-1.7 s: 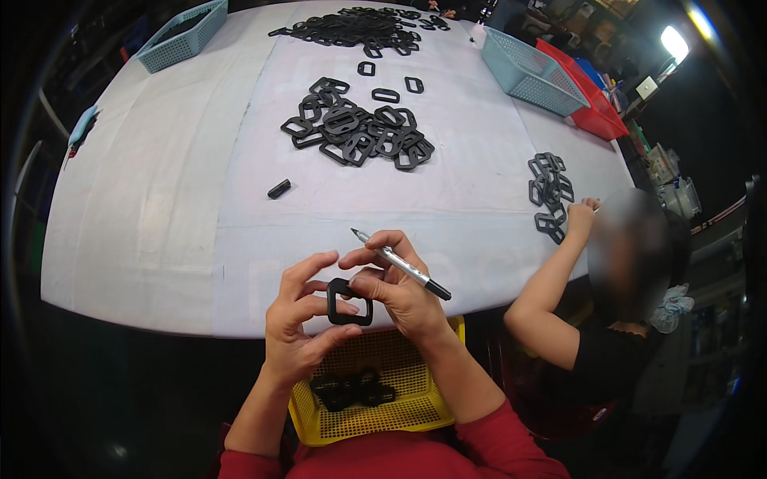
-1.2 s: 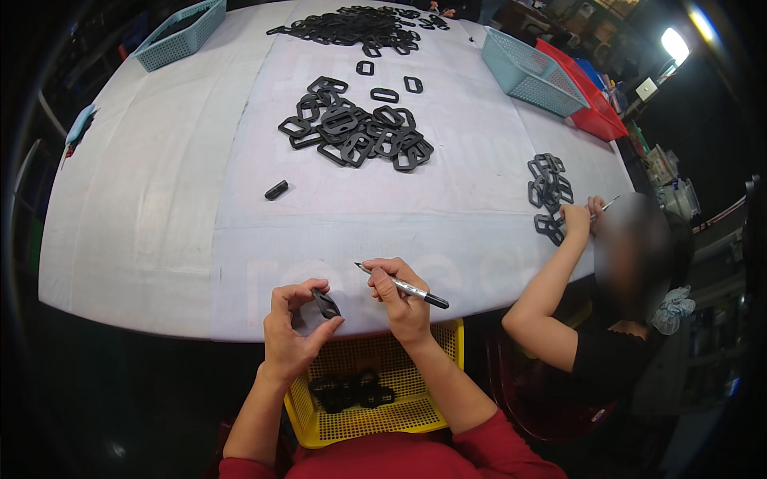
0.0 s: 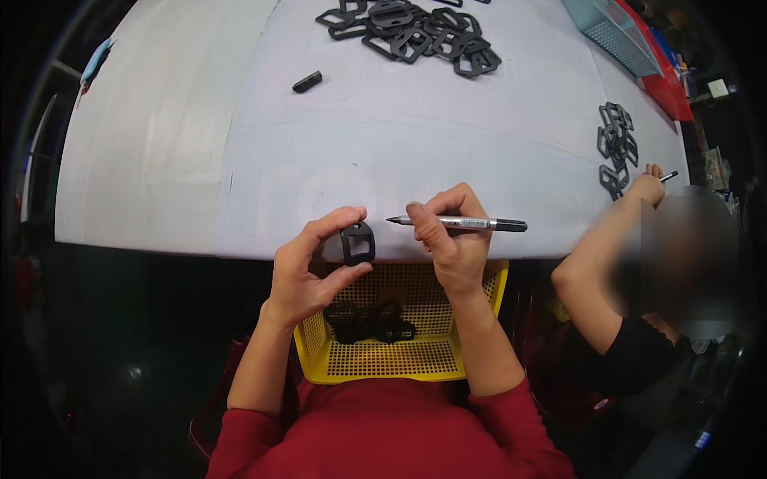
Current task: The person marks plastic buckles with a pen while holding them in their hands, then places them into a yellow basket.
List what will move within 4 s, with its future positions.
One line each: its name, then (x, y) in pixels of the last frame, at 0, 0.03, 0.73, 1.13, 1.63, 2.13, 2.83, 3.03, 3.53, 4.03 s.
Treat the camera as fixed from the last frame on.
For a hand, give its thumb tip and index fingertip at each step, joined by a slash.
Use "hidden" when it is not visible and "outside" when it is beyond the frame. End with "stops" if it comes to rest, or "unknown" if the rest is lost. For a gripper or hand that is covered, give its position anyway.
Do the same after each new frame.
silver and black marker pen: (460, 223) (458, 226) (445, 230) (441, 229) (437, 228) (446, 225) (457, 213) (453, 224) (446, 229) (433, 223)
black plastic buckle: (357, 243) (358, 244) (357, 237) (361, 241) (359, 241) (358, 241) (399, 230) (380, 239) (353, 244) (355, 245)
left hand: (366, 268)/(354, 216) (365, 268)/(354, 216) (373, 265)/(343, 203) (373, 270)/(345, 214) unknown
right hand: (408, 209)/(427, 215) (406, 209)/(426, 217) (393, 211)/(416, 234) unknown

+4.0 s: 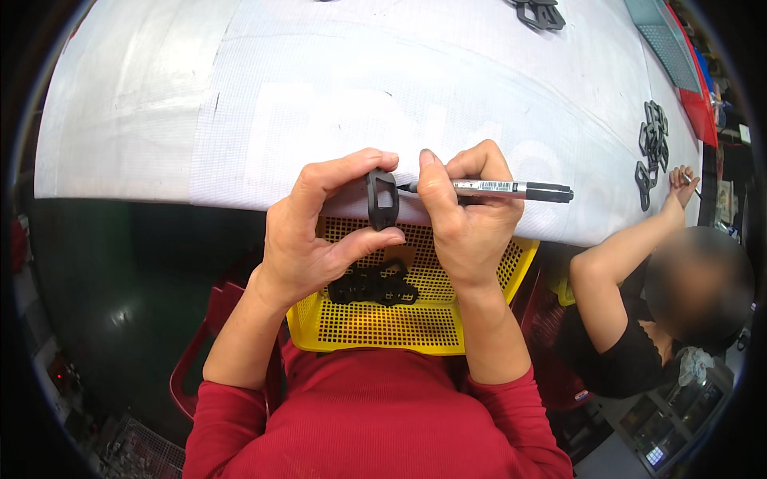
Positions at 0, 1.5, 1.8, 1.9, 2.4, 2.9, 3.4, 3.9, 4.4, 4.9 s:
silver and black marker pen: (487, 189) (524, 198) (515, 208) (513, 197) (493, 200) (489, 200) (500, 207) (504, 212) (492, 194) (483, 208)
black plastic buckle: (382, 200) (435, 201) (396, 192) (387, 192) (393, 206) (392, 209) (391, 209) (402, 243) (385, 223) (377, 213)
left hand: (401, 237)/(373, 157) (439, 253)/(433, 149) (409, 233)/(391, 143) (394, 227)/(377, 153) (391, 238)/(389, 173) (391, 238)/(391, 176) (393, 238)/(390, 174) (383, 243)/(409, 176) (413, 255)/(401, 172) (397, 242)/(383, 177)
right hand: (425, 160)/(446, 187) (468, 184)/(483, 166) (473, 170)/(463, 153) (465, 168)/(466, 175) (434, 171)/(456, 195) (428, 172)/(451, 197) (453, 176)/(468, 190) (433, 219)/(453, 180) (472, 161)/(454, 129) (433, 174)/(452, 203)

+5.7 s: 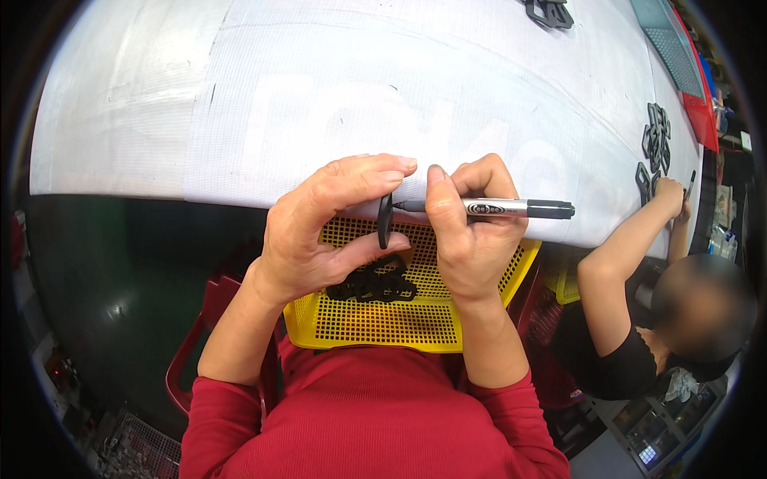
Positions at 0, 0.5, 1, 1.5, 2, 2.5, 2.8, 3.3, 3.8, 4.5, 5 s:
silver and black marker pen: (486, 208) (485, 207) (521, 194) (567, 63) (470, 20) (521, 91) (543, 144) (534, 207) (494, 204) (499, 205) (487, 202)
black plastic buckle: (385, 219) (387, 220) (399, 298) hidden hidden hidden hidden hidden hidden hidden hidden
black plastic buckle: hidden hidden hidden outside outside (447, 62) (462, 143) (382, 191) (380, 202) (381, 207) (380, 212)
left hand: (403, 243)/(397, 179) (404, 243)/(399, 182) (393, 323)/(421, 275) (331, 200)/(342, 154) (314, 170)/(315, 142) (334, 204)/(340, 178) (440, 219)/(424, 80) (401, 223)/(386, 144) (396, 231)/(383, 165) (392, 236)/(386, 169) (400, 238)/(392, 169)

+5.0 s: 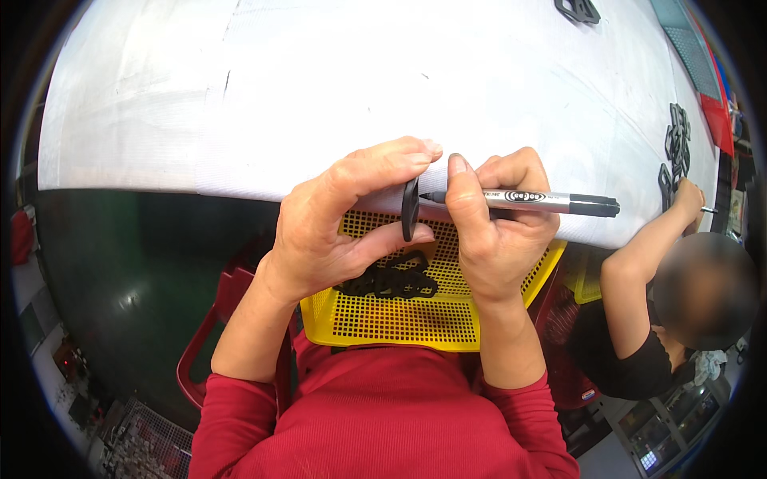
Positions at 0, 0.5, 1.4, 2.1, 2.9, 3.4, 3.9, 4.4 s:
silver and black marker pen: (521, 201) (520, 199) (549, 208) (546, 181) (528, 204) (522, 210) (519, 209) (523, 216)
black plastic buckle: (410, 210) (410, 210) (426, 199) (456, 205) (409, 210) (410, 220) stops
left hand: (426, 236)/(422, 162) (425, 237)/(419, 163) (425, 247)/(430, 138) (460, 234)/(458, 122) (416, 234)/(410, 160) (418, 235)/(423, 177) (407, 239)/(419, 181) (411, 237)/(416, 174)
right hand: (452, 164)/(480, 196) (447, 164)/(476, 196) (477, 186)/(501, 152) (492, 141)/(486, 113) (466, 166)/(488, 194) (455, 172)/(484, 200) (450, 174)/(478, 199) (467, 177)/(487, 198)

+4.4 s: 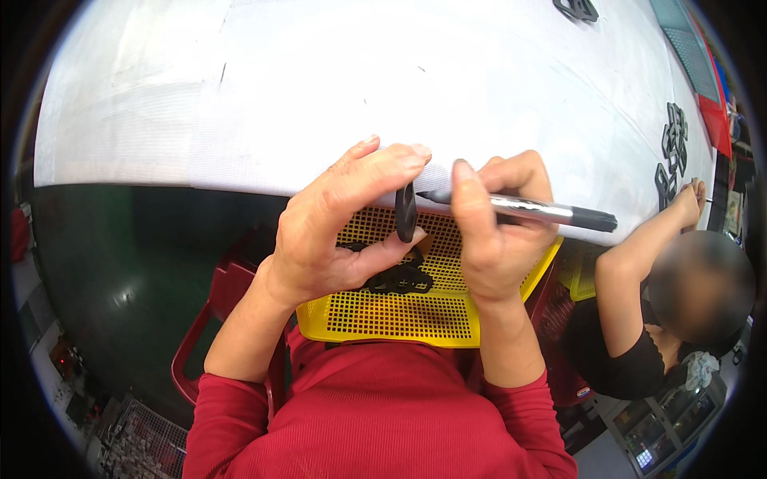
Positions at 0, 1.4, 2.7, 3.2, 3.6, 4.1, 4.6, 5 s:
silver and black marker pen: (519, 208) (522, 200) (557, 198) (552, 183) (554, 200) (519, 185) stops
black plastic buckle: (405, 212) (404, 181) (406, 178) (447, 172) (391, 174) (390, 175) (393, 179) (395, 180)
left hand: (406, 230)/(411, 164) (424, 225)/(407, 136) (418, 238)/(411, 119) (439, 238)/(440, 96) (414, 216)/(398, 124) (412, 210)/(387, 127) stops
right hand: (462, 168)/(483, 190) (470, 152)/(489, 185) (523, 171)/(518, 159) (521, 166)/(524, 143) (515, 158)/(518, 138) (459, 139)/(483, 174) (452, 138)/(474, 171) (450, 137)/(473, 169)

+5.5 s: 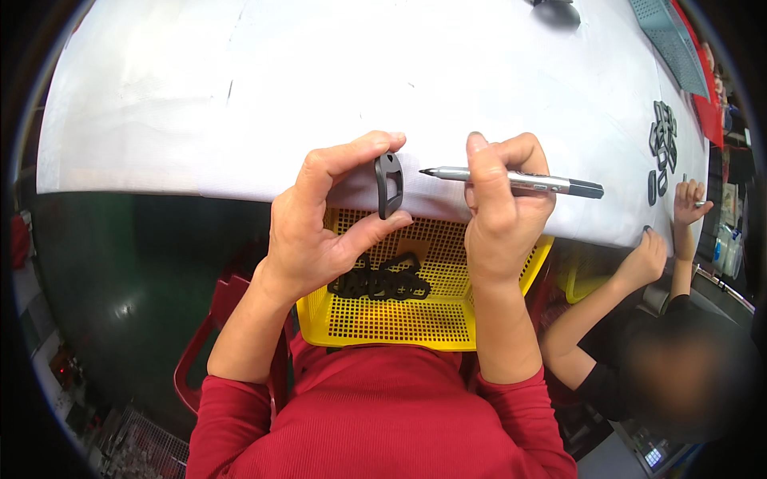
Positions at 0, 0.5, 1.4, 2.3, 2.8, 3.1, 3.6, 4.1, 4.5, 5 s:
silver and black marker pen: (514, 181) (612, 171) (595, 168) (609, 171) (624, 197) (619, 188) (536, 216) (533, 201) (528, 201) (527, 206)
black plastic buckle: (388, 186) (414, 223) (457, 287) stops
pile of black plastic buckles: (554, 11) (554, 11) outside (523, 18) (511, 32) stops
black plastic buckle: hidden hidden hidden hidden hidden (566, 116) (414, 181) (421, 189) (425, 194) (426, 201)
left hand: (404, 219)/(380, 147) (391, 260)/(406, 205) outside (515, 24)/(505, 15) (562, 85)/(564, 62) (558, 126)/(580, 86) (413, 213)/(414, 135) (417, 227)/(412, 145) (416, 231)/(416, 149) (415, 237)/(418, 157)
right hand: (473, 144)/(488, 176) (609, 137)/(600, 161) (582, 128)/(582, 149) (604, 132)/(597, 153) (633, 164)/(623, 170) (621, 154)/(617, 150) (491, 182)/(498, 186) (480, 159)/(499, 191) (476, 162)/(496, 193) (471, 168)/(494, 200)

